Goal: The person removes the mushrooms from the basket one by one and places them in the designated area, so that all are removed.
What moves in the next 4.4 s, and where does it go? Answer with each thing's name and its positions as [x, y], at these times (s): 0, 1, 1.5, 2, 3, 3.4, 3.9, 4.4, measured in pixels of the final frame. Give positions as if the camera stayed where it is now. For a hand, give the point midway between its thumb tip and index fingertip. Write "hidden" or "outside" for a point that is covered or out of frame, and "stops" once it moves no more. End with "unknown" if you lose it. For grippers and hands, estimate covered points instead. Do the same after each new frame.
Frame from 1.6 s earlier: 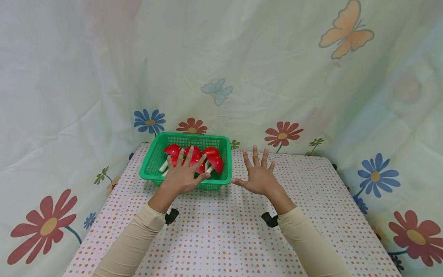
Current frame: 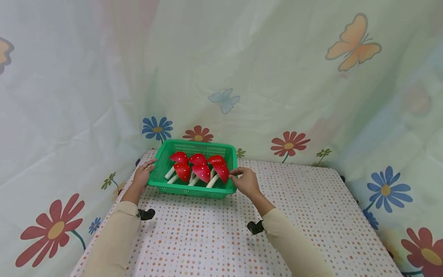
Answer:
right hand: [239, 175] [235, 179] [234, 176] [234, 173] [232, 168] stops

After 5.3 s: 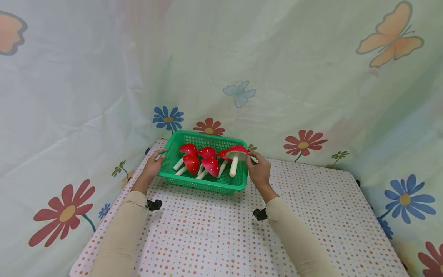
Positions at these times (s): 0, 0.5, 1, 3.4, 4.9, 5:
red-capped toy mushroom: [236, 156] [256, 149] [258, 159] [257, 170] stops
right hand: [258, 154] [278, 149] [278, 159] [227, 171] [228, 162] [229, 162]

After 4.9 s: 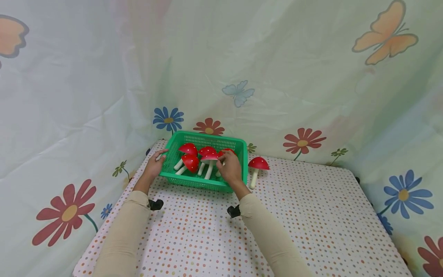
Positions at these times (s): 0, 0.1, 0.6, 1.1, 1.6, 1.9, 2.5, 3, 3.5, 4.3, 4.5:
pinkish-red-capped toy mushroom: [210, 160] [212, 160] [216, 161] [223, 156] [254, 144] [276, 147] [281, 169] [281, 172] stops
right hand: [228, 161] [229, 160] [232, 158] [242, 153] [275, 144] [297, 149] [302, 169] [302, 172] [305, 172] [228, 164] [216, 160]

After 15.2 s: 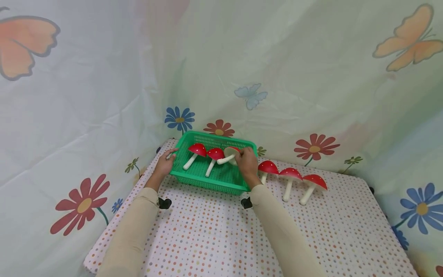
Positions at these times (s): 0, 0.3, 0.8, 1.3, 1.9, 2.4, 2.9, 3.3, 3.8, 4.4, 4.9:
red-capped toy mushroom: [231, 155] [236, 154] [253, 156] [272, 180] [264, 194] [262, 197] [266, 201] stops
right hand: [249, 155] [254, 153] [274, 156] [294, 181] [283, 194] [279, 201] [283, 204] [286, 194] [246, 165] [232, 155] [232, 156]

